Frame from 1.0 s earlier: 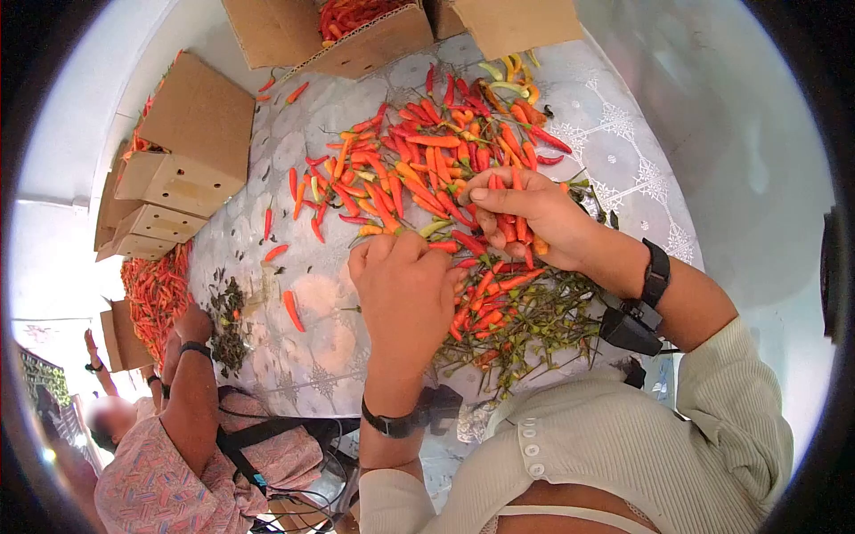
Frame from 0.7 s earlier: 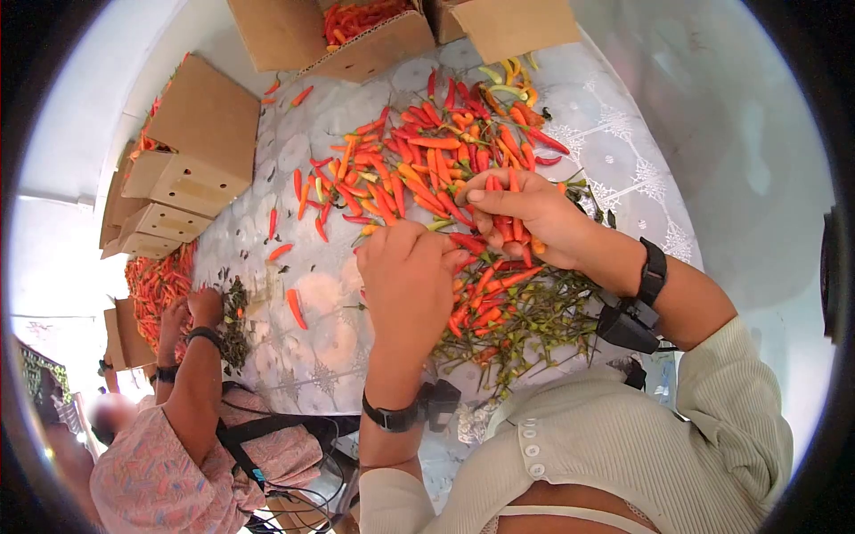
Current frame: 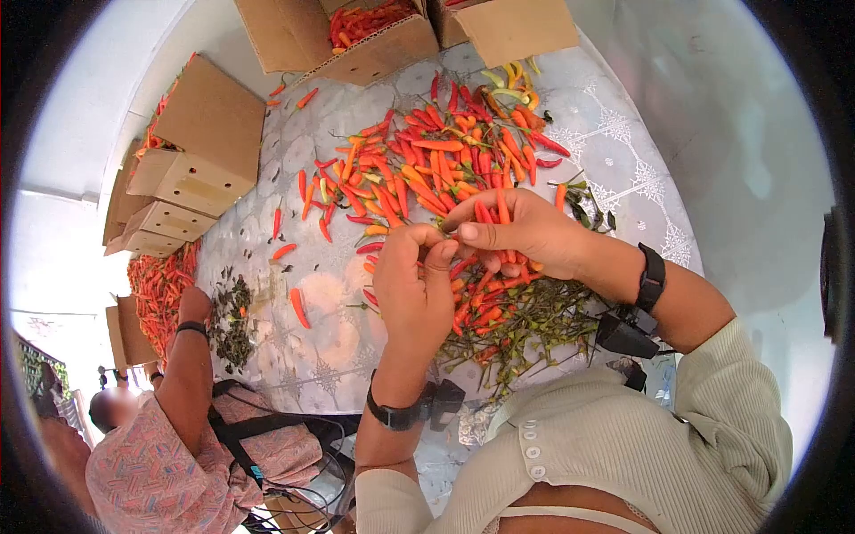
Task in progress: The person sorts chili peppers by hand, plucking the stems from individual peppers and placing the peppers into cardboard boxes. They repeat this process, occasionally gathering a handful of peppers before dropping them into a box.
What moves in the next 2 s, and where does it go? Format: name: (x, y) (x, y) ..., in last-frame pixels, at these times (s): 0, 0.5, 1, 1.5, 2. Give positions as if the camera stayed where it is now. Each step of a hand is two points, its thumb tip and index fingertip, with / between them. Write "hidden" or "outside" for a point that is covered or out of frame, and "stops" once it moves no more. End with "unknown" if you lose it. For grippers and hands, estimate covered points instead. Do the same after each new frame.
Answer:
handful of red and orange chili peppers: (501, 227) (507, 214) (524, 178) (570, 198) (510, 209)
left hand: (448, 240)/(436, 245) (476, 255)/(463, 258) (460, 248)/(451, 250) (467, 266)/(455, 250) (468, 267)/(461, 252)
right hand: (461, 227)/(450, 230) (470, 215)/(464, 222) (485, 205)/(489, 193) (570, 245)/(564, 231) (495, 256)/(495, 243)

